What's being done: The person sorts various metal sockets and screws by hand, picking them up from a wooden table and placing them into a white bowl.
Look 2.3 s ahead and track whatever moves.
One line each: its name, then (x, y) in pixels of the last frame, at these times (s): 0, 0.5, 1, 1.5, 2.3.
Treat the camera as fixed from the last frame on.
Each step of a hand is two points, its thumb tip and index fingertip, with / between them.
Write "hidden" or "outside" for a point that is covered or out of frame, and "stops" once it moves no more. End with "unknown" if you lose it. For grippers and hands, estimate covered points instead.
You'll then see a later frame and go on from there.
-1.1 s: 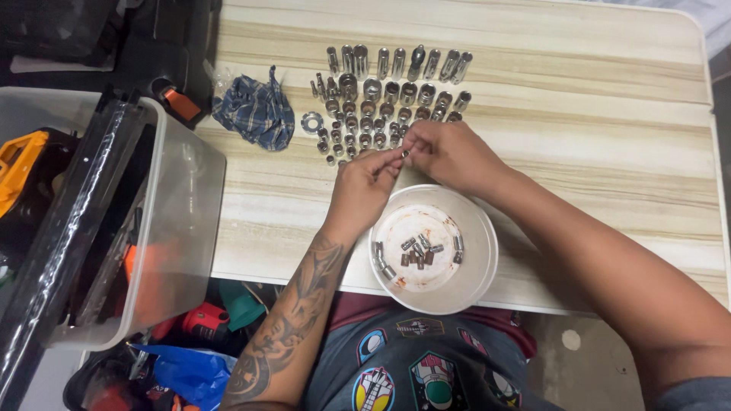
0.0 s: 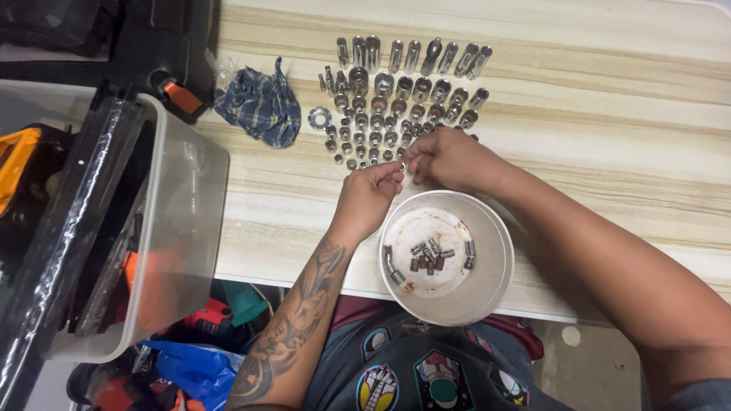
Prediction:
small silver metal socket: (403, 167) (407, 173) (412, 181) stops
left hand: (388, 181)/(399, 165) (403, 194)/(418, 179) (423, 229)/(439, 212) (421, 231)/(438, 216) (418, 223)/(430, 208)
right hand: (418, 166)/(406, 165) (452, 185)/(453, 180) (457, 257)/(449, 246) (413, 264)/(414, 254) (426, 263)/(424, 250)

